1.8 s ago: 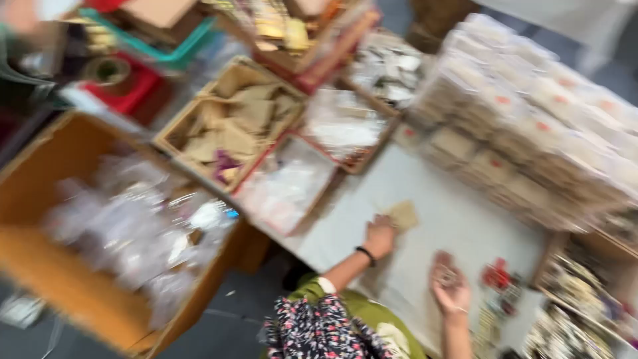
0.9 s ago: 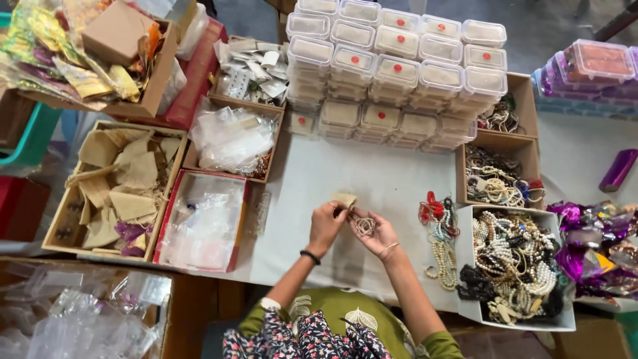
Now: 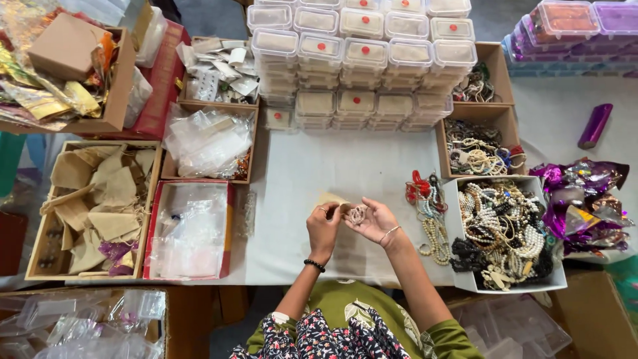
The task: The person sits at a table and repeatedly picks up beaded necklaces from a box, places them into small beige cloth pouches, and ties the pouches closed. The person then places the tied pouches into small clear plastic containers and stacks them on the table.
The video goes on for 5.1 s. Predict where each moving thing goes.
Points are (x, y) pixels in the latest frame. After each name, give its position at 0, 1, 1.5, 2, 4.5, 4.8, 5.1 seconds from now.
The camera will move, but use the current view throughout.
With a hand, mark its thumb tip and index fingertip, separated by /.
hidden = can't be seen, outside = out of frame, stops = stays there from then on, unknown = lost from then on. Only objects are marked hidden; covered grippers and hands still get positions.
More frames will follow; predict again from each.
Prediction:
beige cloth drawstring pouch: (332, 203) (343, 211) (342, 213) (342, 213) hidden (348, 164) (359, 162)
left hand: (339, 208)/(336, 204) (334, 220)/(333, 207) (321, 219)/(323, 213) (329, 219)/(336, 201) (178, 353)/outside (146, 334)/(157, 319) (196, 341)/(195, 350)
right hand: (364, 199)/(347, 204) (365, 225)/(355, 211) (356, 222)/(355, 218) (357, 233)/(344, 211) unknown

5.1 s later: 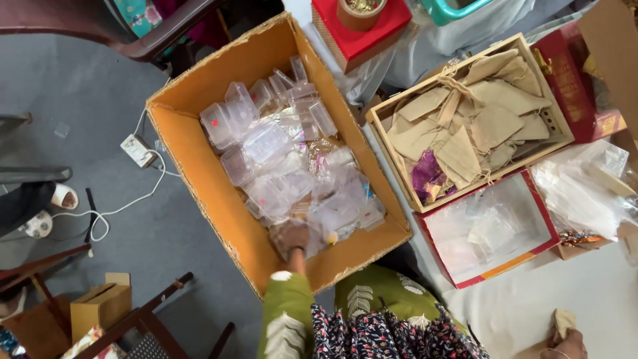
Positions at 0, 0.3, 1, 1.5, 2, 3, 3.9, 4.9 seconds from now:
beige cloth drawstring pouch: (564, 323) (561, 319) (550, 313) (518, 303) outside outside outside (544, 340)
small clear plastic container: hidden (291, 230) (329, 225) (502, 282) (558, 349) (564, 354) outside (545, 341)
left hand: (304, 223)/(295, 224) (321, 206)/(318, 197) (316, 203)/(340, 200) (477, 268)/(483, 256) (531, 332)/(527, 317) (508, 341)/(566, 346) (514, 340)/(548, 336) (499, 324)/(501, 320)
right hand: (544, 346)/(569, 328) (548, 336)/(567, 324) (559, 317)/(554, 315) (515, 310)/(522, 303) outside outside/(574, 340) outside (525, 354)/(527, 345)

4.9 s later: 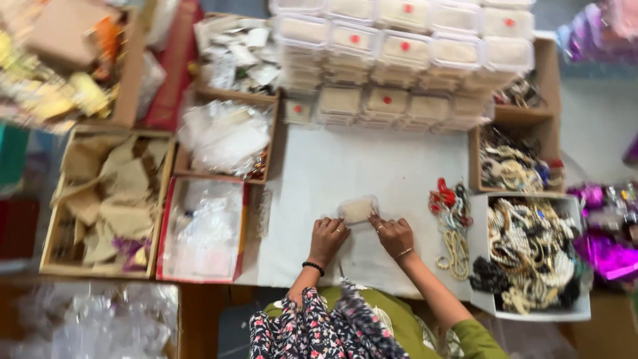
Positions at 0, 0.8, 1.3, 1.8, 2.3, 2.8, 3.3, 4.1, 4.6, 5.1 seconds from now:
beige cloth drawstring pouch: (357, 210) (312, 155) (296, 119) (297, 110) (293, 102) stops
small clear plastic container: (357, 210) (312, 157) (296, 120) (297, 111) (292, 103) stops
cream bead necklace: hidden hidden hidden hidden hidden hidden hidden (427, 250) (427, 250) (384, 232)
bunch of red, green and cream bead necklaces: (451, 219) (451, 219) (451, 219) (451, 219) (451, 219) (450, 203) (433, 212) stops
left hand: (347, 228)/(343, 226) (326, 233)/(318, 221) (323, 239)/(316, 227) (324, 240)/(317, 228) (318, 238)/(312, 226) (317, 232)/(311, 222) (319, 231)/(313, 222) (319, 229)/(313, 220) (318, 228)/(312, 220) (347, 225)/(344, 213)
right hand: (378, 222)/(372, 216) (328, 164)/(329, 168) (306, 134)/(307, 136) (302, 129)/(302, 133) (318, 206)/(316, 185) (420, 210)/(416, 199) (431, 246)/(438, 224) (509, 185)/(506, 201) (505, 228)/(506, 234) (378, 227)/(377, 223)

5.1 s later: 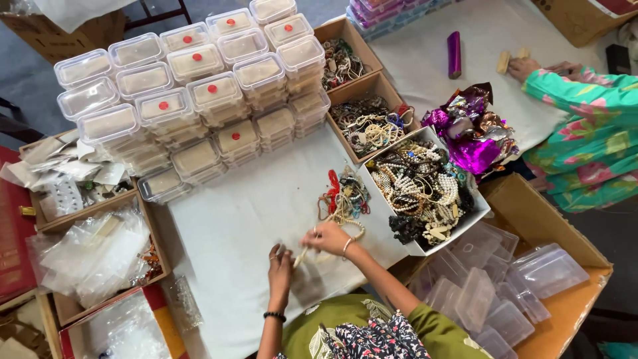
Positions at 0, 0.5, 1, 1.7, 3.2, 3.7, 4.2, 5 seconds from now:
cream bead necklace: (321, 239) (349, 237) (349, 235) (322, 190) (217, 232) (252, 223) (266, 220) (258, 217)
bunch of red, green and cream bead necklaces: (344, 197) (340, 202) (344, 199) hidden (359, 194) stops
left hand: (285, 254)/(278, 246) (342, 225)/(331, 216) (328, 263)/(307, 234) (309, 191)/(318, 178) (214, 231)/(228, 212) (244, 219)/(272, 229) (250, 212)/(270, 220) (237, 211)/(256, 205)
right hand: (309, 240)/(307, 237) (346, 192)/(348, 187) (353, 190)/(353, 190) (325, 175)/(323, 173) (268, 273)/(257, 252) (301, 222)/(289, 192) (267, 220)/(250, 191) (268, 226)/(267, 219)

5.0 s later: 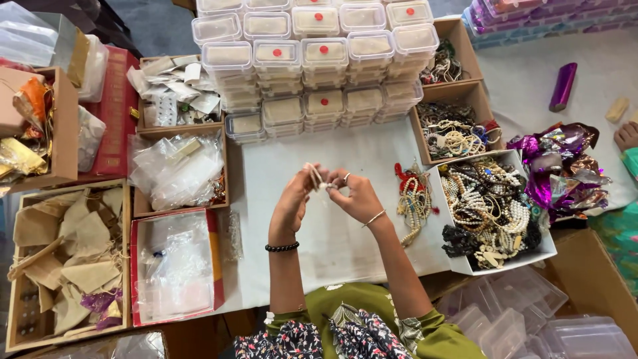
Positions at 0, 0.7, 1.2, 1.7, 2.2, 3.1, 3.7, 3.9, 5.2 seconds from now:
cream bead necklace: (318, 178) (346, 192) (360, 200) (381, 199) (397, 204) (381, 217) (382, 224) (363, 227) (350, 223)
beige cloth drawstring pouch: hidden hidden hidden hidden hidden (278, 202) (299, 198) (301, 197) (324, 214)
left hand: (305, 166)/(320, 167) (362, 180)/(340, 177) (229, 217)/(227, 225) (130, 283)/(108, 277) (112, 241)/(106, 235) (280, 228)/(286, 210) (303, 216)/(302, 210) (306, 214)/(305, 209) (323, 213)/(321, 213)
right hand: (328, 188)/(328, 182) (351, 180)/(326, 178) (368, 186)/(354, 177) (389, 186)/(375, 175) (408, 194)/(394, 180) (394, 206)/(378, 195) (391, 212)/(377, 202) (367, 215)/(354, 209) (357, 208)/(341, 203)

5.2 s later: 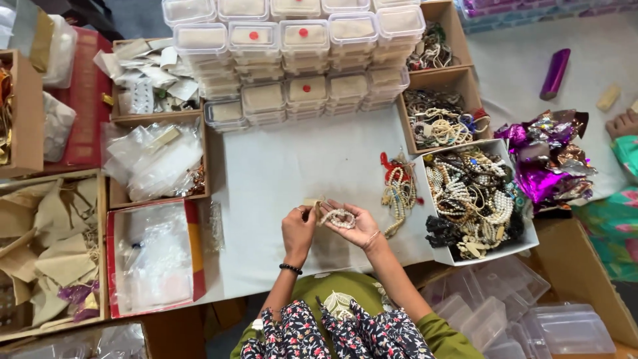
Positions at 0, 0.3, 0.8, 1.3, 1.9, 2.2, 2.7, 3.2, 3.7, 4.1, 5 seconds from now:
cream bead necklace: (339, 218) (345, 213) (360, 217) (342, 214) (331, 210) hidden hidden hidden hidden hidden hidden
beige cloth drawstring pouch: (313, 209) (316, 211) (316, 209) (324, 209) (323, 209) (322, 213) (320, 231) (318, 225) (329, 206) stops
left hand: (312, 209)/(310, 208) (310, 210)/(309, 209) (308, 209)/(308, 209) (317, 209)/(316, 207) (317, 209)/(316, 206) (315, 209)/(315, 207) (322, 248)/(312, 216) (315, 247)/(317, 239) (313, 218)/(311, 208) (305, 236)/(304, 217) (311, 222)/(310, 219)
right hand: (347, 204)/(330, 198) (353, 201)/(335, 194) (357, 210)/(351, 205) (349, 206)/(337, 203) (345, 197)/(332, 200) (341, 211)/(326, 199) (330, 213)/(326, 209) (338, 255)/(334, 235) (345, 209)/(343, 203) (362, 230)/(361, 216) (364, 207)/(365, 203)

